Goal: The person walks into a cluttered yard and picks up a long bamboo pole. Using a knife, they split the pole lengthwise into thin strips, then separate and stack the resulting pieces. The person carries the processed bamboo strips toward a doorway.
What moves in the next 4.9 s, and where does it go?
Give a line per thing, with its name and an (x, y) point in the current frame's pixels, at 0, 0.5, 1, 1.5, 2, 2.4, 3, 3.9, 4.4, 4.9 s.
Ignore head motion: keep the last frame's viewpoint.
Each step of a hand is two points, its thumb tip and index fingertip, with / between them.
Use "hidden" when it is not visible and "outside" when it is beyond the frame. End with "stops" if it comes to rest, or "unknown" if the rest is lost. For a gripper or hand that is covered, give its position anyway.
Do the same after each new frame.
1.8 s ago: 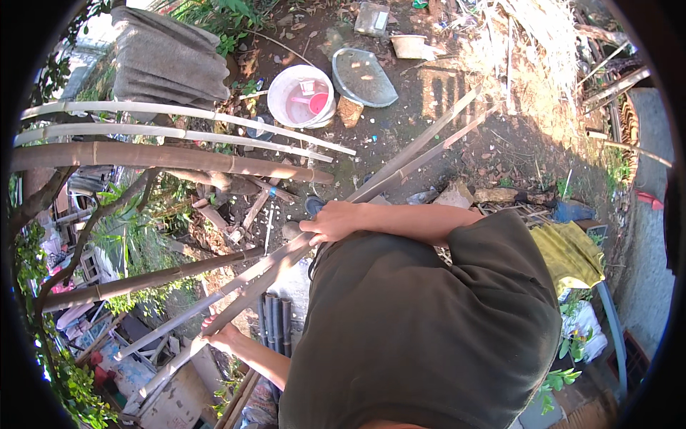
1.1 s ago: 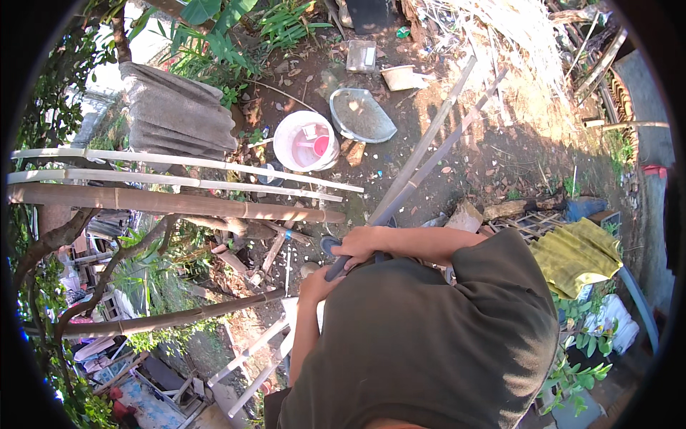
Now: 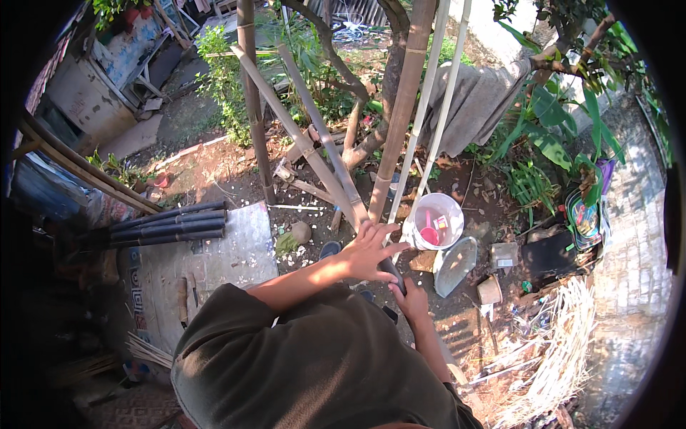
pair of long split bamboo strips: (384, 263) (373, 254) (368, 262) (367, 262) (366, 260) (347, 260) (352, 288) (349, 266) (400, 290) (449, 345)
left hand: (391, 273)/(398, 238) (349, 198)/(363, 205) (337, 201)/(365, 205) (344, 211)/(367, 215) (353, 217)/(376, 222) (307, 215)/(297, 208) (370, 292)/(342, 285) (343, 273)/(347, 261) (370, 275)/(375, 262) (449, 331)/(435, 333)
right hand: (391, 286)/(405, 286) (387, 296)/(394, 296) (378, 303)/(391, 285) (376, 301)/(388, 276) (369, 290)/(373, 266) (360, 292)/(366, 269) (341, 291)/(348, 290) (420, 343)/(407, 351) (454, 341)/(448, 321) (478, 376)/(475, 364)

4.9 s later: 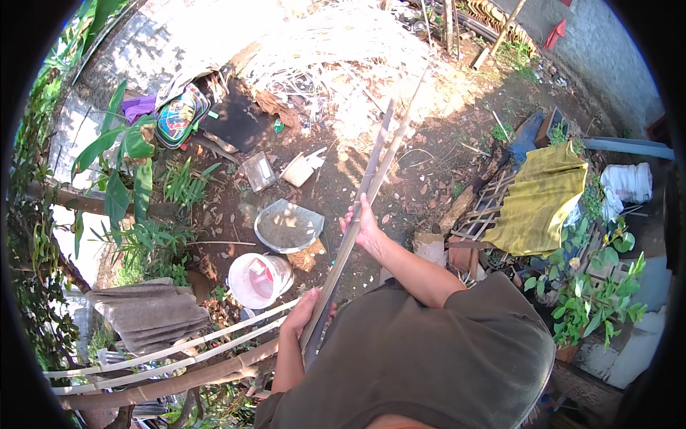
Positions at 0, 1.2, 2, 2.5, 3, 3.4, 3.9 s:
pair of long split bamboo strips: (336, 273) (434, 69) (505, 11) (513, 8) (542, 27) (564, 40) (586, 53)
left hand: (318, 292)/(329, 301) outside outside outside (538, 27)/(536, 28) (561, 40)/(559, 40) (587, 55)/(585, 54)
right hand: (363, 193)/(350, 208) (468, 47)/(460, 53) (510, 8)/(509, 9) (520, 8)/(520, 9) (556, 31)/(552, 29) (576, 47)/(571, 46) (579, 104)/(576, 106)

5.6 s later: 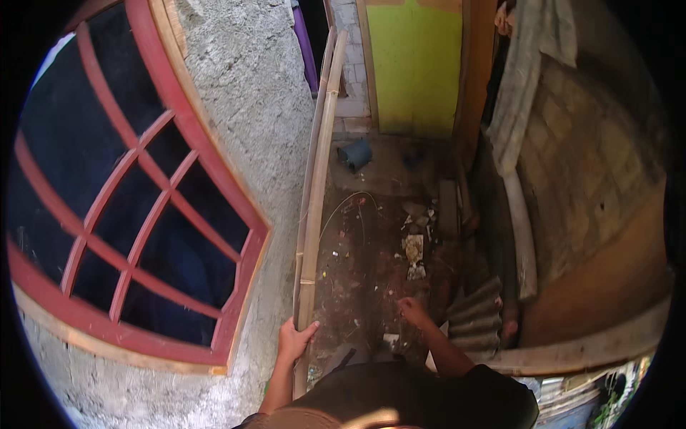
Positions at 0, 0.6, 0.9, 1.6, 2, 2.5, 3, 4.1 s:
pair of long split bamboo strips: (304, 306) (321, 134) (327, 97) (321, 69) (304, 64) (273, 70) (245, 75) (202, 88)
left hand: (317, 324)/(311, 323) (332, 134)/(326, 140) (336, 93)/(332, 97) (325, 66)/(321, 68) (305, 60)/(302, 63) (275, 68)/(273, 70) (246, 73)/(243, 76) (204, 86)/(202, 87)
right hand: (397, 304)/(397, 306) (422, 224)/(420, 228) (437, 228)/(437, 231) (417, 124)/(416, 127) (400, 117)/(402, 121) (357, 114)/(359, 116) (312, 109)/(314, 112) (208, 76)/(207, 77)

